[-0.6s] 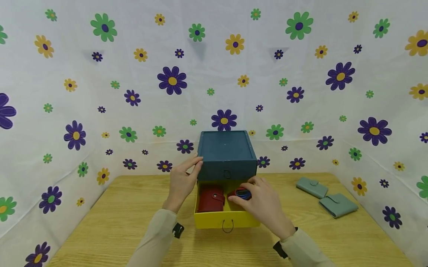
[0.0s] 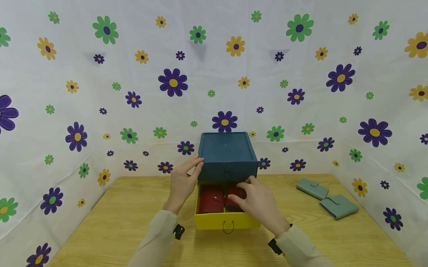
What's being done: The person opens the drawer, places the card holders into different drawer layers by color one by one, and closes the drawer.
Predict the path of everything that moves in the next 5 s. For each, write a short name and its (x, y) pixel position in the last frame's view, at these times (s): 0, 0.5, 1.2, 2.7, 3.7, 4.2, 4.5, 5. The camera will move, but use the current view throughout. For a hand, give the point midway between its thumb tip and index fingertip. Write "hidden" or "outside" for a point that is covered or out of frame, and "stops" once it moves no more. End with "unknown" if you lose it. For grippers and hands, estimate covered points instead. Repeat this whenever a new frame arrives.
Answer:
yellow drawer: (228, 214) (228, 214) (227, 214) (228, 209) (227, 195) (228, 189) stops
right hand: (226, 189) (229, 193) (221, 209) (220, 220) (218, 200) (218, 193) (218, 192) (222, 191)

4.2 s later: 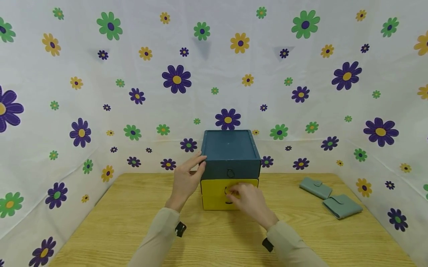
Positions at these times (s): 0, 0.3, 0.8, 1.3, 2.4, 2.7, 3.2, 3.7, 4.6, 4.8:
yellow drawer: (227, 203) (227, 203) (227, 203) (227, 203) (229, 203) (229, 203) (229, 203) (229, 208) (229, 215) (230, 217)
right hand: (220, 191) (220, 190) (225, 189) (228, 200) (221, 204) (220, 207) (222, 207) (222, 215) (222, 230) (222, 232)

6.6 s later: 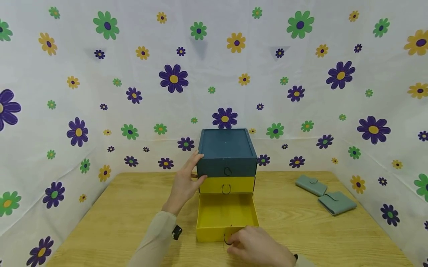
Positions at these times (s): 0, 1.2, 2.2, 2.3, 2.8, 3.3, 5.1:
right hand: (219, 243) (253, 195) (287, 193) (288, 193) (299, 196) (303, 195) (323, 204)

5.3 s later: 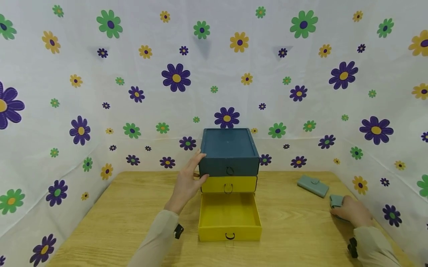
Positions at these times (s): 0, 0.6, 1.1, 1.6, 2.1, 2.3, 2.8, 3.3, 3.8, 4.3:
pale green card holder: (339, 202) (338, 201) (323, 192) (307, 189) (291, 192) (283, 193) (271, 197) (261, 203) (250, 206) (231, 212)
right hand: (323, 203) (323, 202) (307, 192) (292, 191) (278, 194) (272, 195) (261, 198) (252, 203) (241, 206) (224, 211)

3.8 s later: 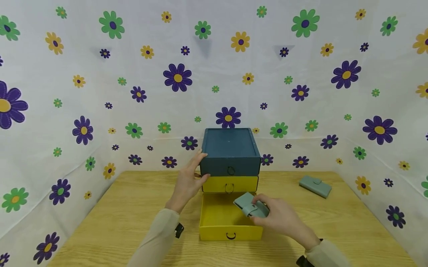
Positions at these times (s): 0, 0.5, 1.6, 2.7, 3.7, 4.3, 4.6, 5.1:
pale green card holder: (251, 206) (232, 212) (220, 218) (213, 214) (217, 213) stops
right hand: (242, 206) (225, 210) (208, 216) (207, 211) (228, 194) (247, 189) (255, 188) (271, 185)

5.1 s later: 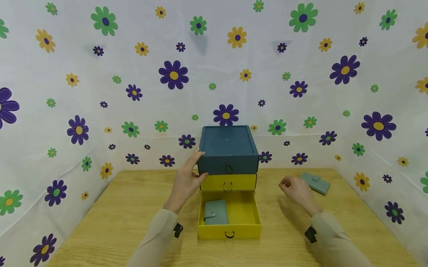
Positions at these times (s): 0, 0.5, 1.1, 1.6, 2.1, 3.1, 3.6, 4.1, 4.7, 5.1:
pale green card holder: (315, 183) (315, 183) (313, 182) (312, 182) (312, 183) (309, 186) (304, 187) (299, 191) (290, 188) (283, 183)
right hand: (269, 182) (288, 182) (305, 180) (306, 180) (306, 181) (300, 190) (297, 191) (292, 193) (281, 188) (276, 184)

